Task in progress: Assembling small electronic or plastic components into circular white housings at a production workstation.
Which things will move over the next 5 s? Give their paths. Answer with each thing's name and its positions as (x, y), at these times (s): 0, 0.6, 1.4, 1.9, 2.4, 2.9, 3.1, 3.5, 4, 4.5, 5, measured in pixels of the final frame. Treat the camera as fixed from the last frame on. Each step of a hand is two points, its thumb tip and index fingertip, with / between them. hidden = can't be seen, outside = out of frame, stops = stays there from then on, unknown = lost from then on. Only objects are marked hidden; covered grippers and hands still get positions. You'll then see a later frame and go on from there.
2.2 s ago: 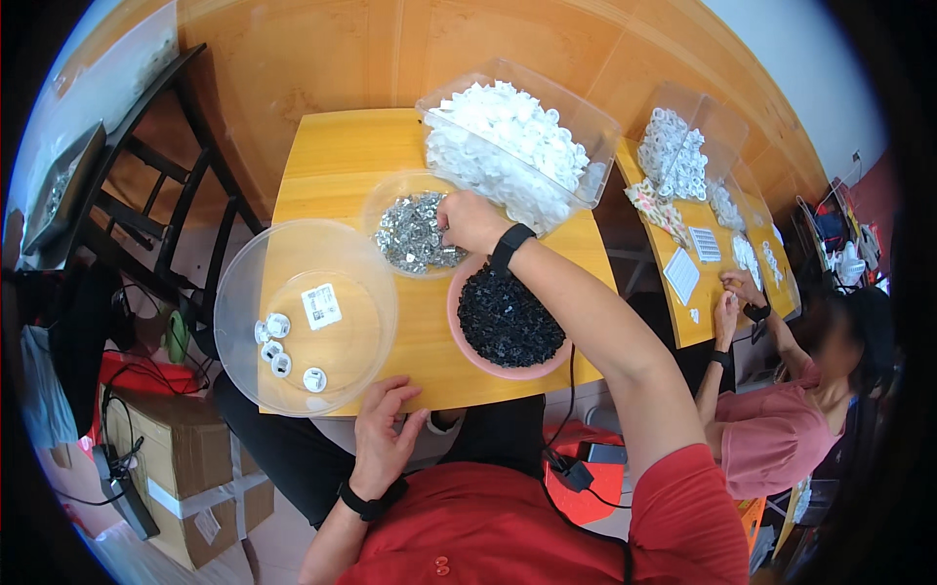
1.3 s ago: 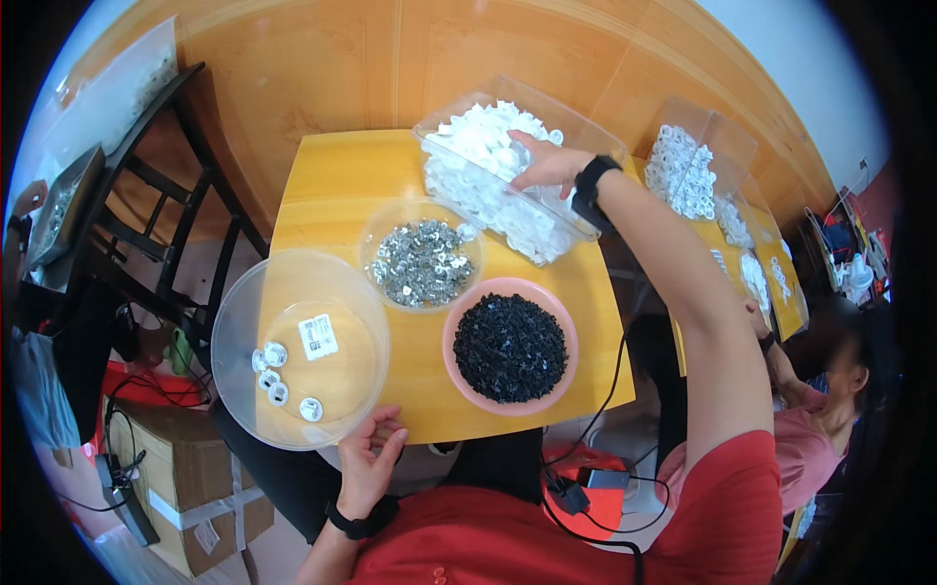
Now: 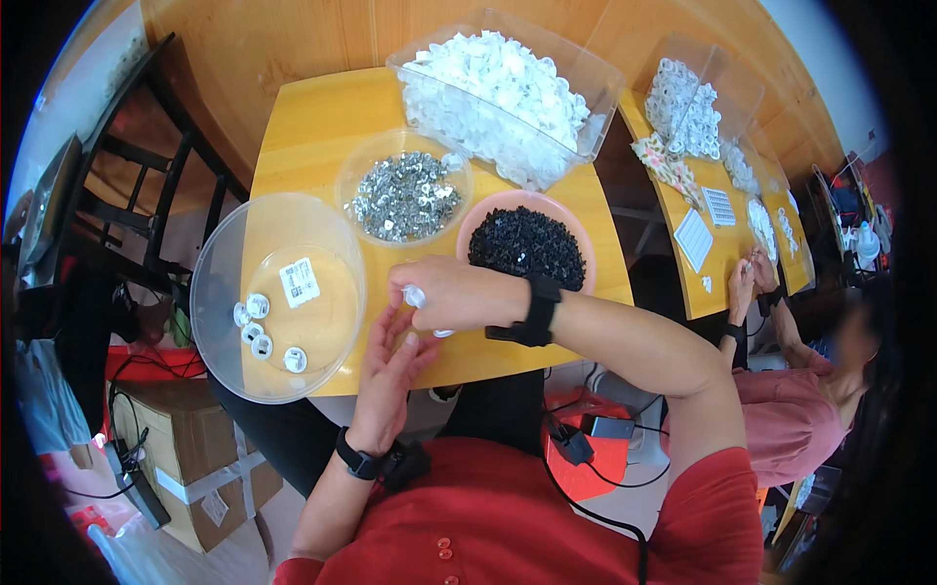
round white plastic housing: hidden (463, 328) (463, 328) (463, 328) (463, 328) (463, 328) (463, 328) (463, 328) (456, 328) (330, 434) hidden
small metal contact clip: hidden hidden hidden (413, 213) (417, 308) (427, 329) (449, 341) hidden hidden hidden hidden
handful of round white plastic housings: (420, 301) (402, 281) stops
left hand: (414, 334)/(403, 303) (419, 352)/(395, 309) (417, 356)/(404, 323) (414, 301)/(412, 276) (400, 318)/(417, 315) (413, 334)/(427, 337) (436, 342)/(445, 345) (454, 346)/(459, 322) (451, 340)/(456, 324) (331, 442)/(332, 428) (395, 409)/(393, 388)
right hand: (418, 326)/(400, 308) (456, 208)/(447, 206) (443, 182)/(449, 179) (421, 216)/(419, 214) (439, 324)/(430, 315) (449, 343)/(444, 333) (470, 350)/(468, 340) (512, 339)/(508, 336) (511, 379)/(509, 373) (452, 415)/(448, 405) (390, 412)/(384, 394)

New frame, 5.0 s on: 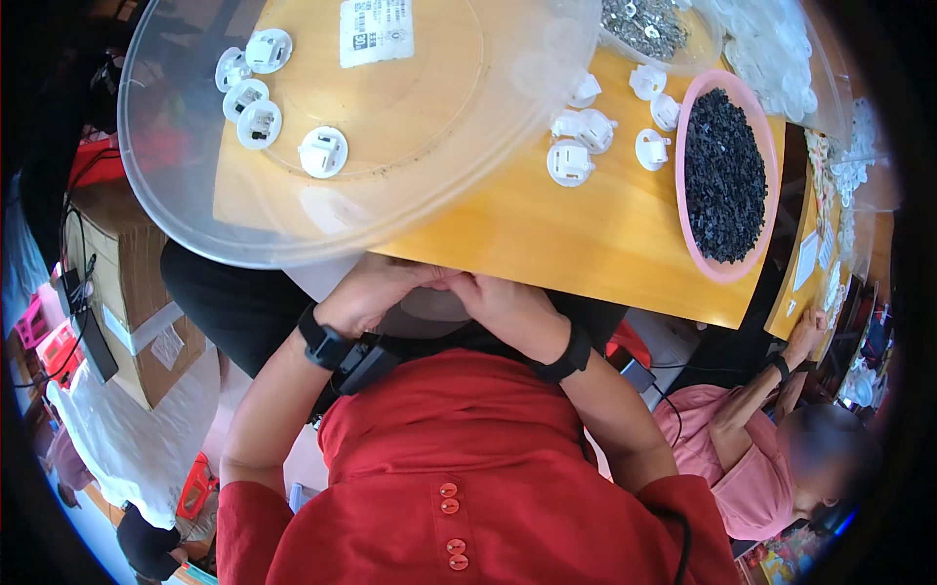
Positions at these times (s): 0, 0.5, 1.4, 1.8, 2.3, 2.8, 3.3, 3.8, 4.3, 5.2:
round white plastic housing: hidden hidden (521, 389) (520, 369) (519, 343) (517, 315) (590, 373) (577, 370) (429, 365) outside
left hand: (444, 274)/(448, 241) (420, 249)/(426, 235) (461, 250)/(466, 238) (486, 211)/(490, 201) (484, 223)/(487, 215) (417, 262)/(422, 253) (588, 226)/(594, 204) (547, 377)/(577, 356) (456, 363)/(448, 337) outside
right hand: (438, 281)/(438, 250) (512, 318)/(505, 310) (500, 412)/(477, 396) (525, 410)/(500, 400) (520, 409)/(492, 403) (493, 335)/(463, 329) (570, 377)/(561, 336) (549, 359)/(539, 295) (514, 339)/(507, 290) unknown

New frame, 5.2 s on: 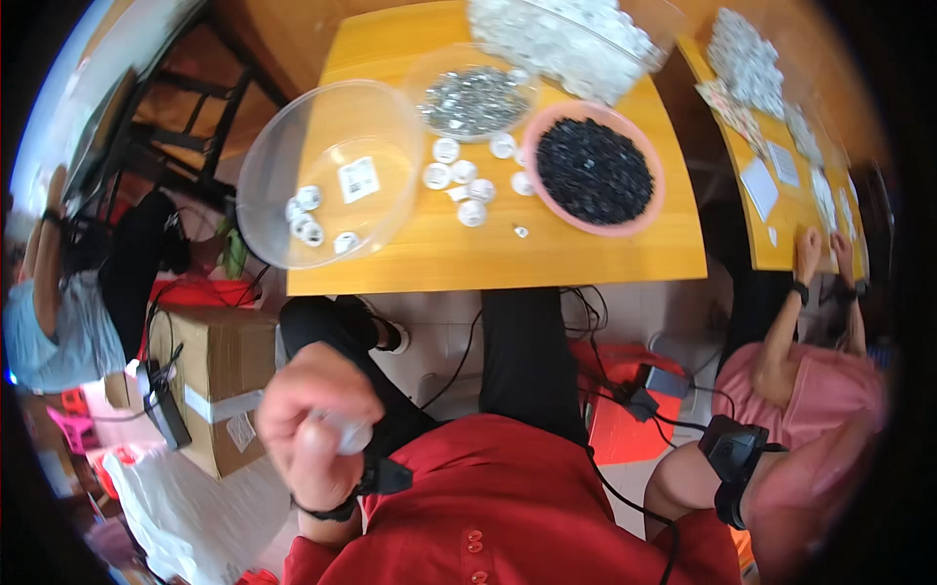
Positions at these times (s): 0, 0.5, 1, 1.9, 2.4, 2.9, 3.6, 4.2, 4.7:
round white plastic housing: (348, 433) (426, 423) (495, 409) (514, 323) (467, 314) (484, 290) (457, 288) (489, 294) (479, 304)
small metal contact clip: (521, 231) (521, 231) (521, 231) (521, 231) (521, 231) (521, 231) (510, 257) (498, 283) (488, 286)
left hand: (315, 430)/(352, 394) (183, 540)/(110, 428) (494, 399)/(496, 333) (513, 323)/(522, 311) (451, 304)/(472, 302) (479, 306)/(492, 282) (446, 276)/(463, 271) (480, 287)/(492, 281) (470, 285)/(480, 280)

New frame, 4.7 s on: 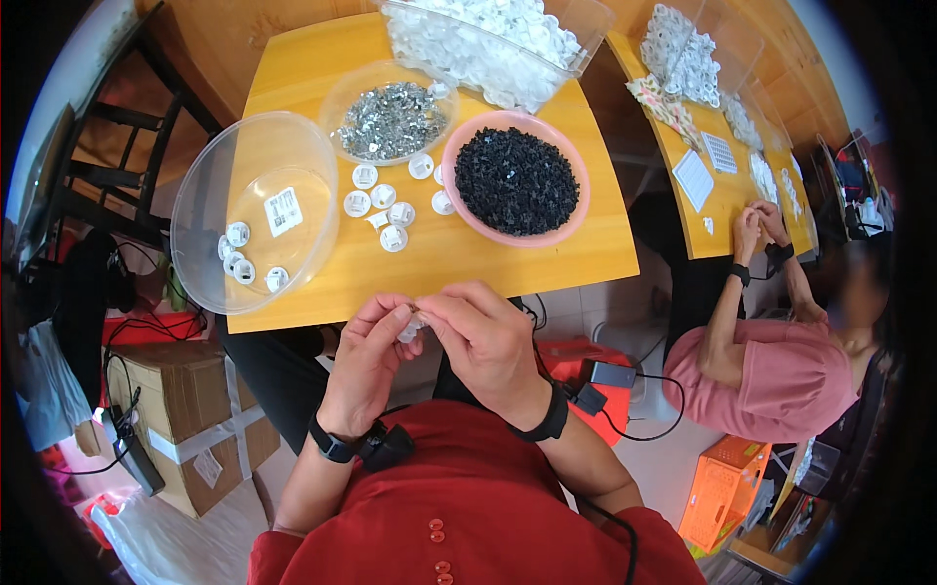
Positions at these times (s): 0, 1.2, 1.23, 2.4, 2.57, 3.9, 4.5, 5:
round white plastic housing: (410, 328) (401, 306) (400, 304) (397, 296) (399, 296) (402, 301) (394, 314) (401, 313)
small metal contact clip: (416, 312) (439, 298) (435, 302) (426, 295) (430, 300) (412, 300) (404, 316) (412, 315)
left hand: (399, 310)/(409, 304) (376, 292)/(404, 281) (375, 291)/(403, 279) (369, 301)/(388, 276) (370, 302)/(391, 279) (391, 311)/(399, 280) (389, 322)/(395, 281) (392, 328)/(396, 281)
right hand: (436, 320)/(429, 302) (454, 314)/(446, 301) (450, 316)/(442, 303) (437, 309)/(438, 292) (441, 314)/(442, 297) (437, 333)/(431, 303) (429, 335)/(422, 320) (435, 338)/(434, 315)

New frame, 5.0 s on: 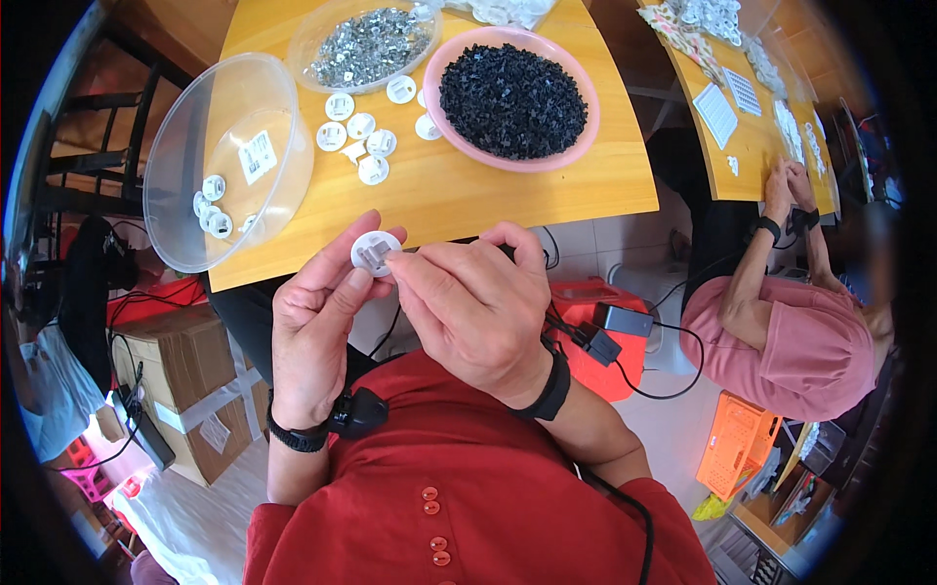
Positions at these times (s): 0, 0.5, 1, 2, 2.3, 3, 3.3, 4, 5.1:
round white plastic housing: (375, 253) (378, 256) (375, 263) (361, 261) (352, 260) (333, 245) (326, 239) (334, 243) (320, 253)
small metal contact clip: (381, 254) (382, 258) (379, 267) (365, 263) (356, 261) (333, 247) (326, 240) (334, 243) (321, 251)
left hand: (364, 272)/(369, 217) (362, 265)/(371, 223) (355, 265)/(371, 232) (350, 269)/(355, 230) (343, 268)/(349, 226) (336, 272)/(321, 215) (334, 268)/(308, 210) (335, 267)/(318, 212) (303, 254)/(320, 215)
right hand: (411, 282)/(405, 253) (409, 293)/(407, 262) (406, 287)/(401, 274) (375, 260)/(378, 256) (367, 261)/(370, 258) (341, 252)/(344, 228) (331, 244)/(338, 220) (333, 245)/(345, 229) (342, 251)/(343, 247)

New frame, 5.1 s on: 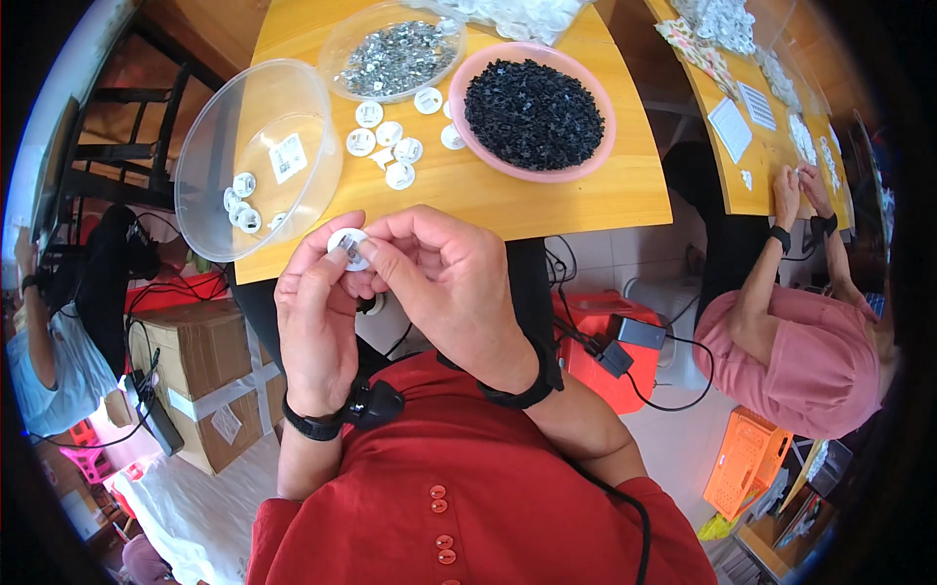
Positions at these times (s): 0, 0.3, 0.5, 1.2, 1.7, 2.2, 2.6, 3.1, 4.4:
round white plastic housing: (348, 249) (331, 255) (334, 259) (334, 257) (347, 254) (347, 257) (364, 247) stops
small metal contact clip: (350, 247) (331, 255) (334, 259) (334, 255) (346, 253) (345, 254) (364, 245) stops
left hand: (332, 249)/(350, 214) (314, 260)/(330, 222) (310, 266)/(324, 227) (315, 254)/(334, 223) (339, 266)/(350, 223) (336, 259)/(349, 229) (358, 267)/(350, 214) (366, 268)/(354, 212) (349, 254)/(361, 214)
right hand: (370, 247)/(371, 245) (352, 254)/(357, 248) (354, 254)/(357, 248) (357, 251)/(354, 248) (372, 247)/(366, 247) (370, 268)/(371, 255) (389, 245)/(381, 238) (388, 251)/(392, 229) (383, 245)/(380, 234)

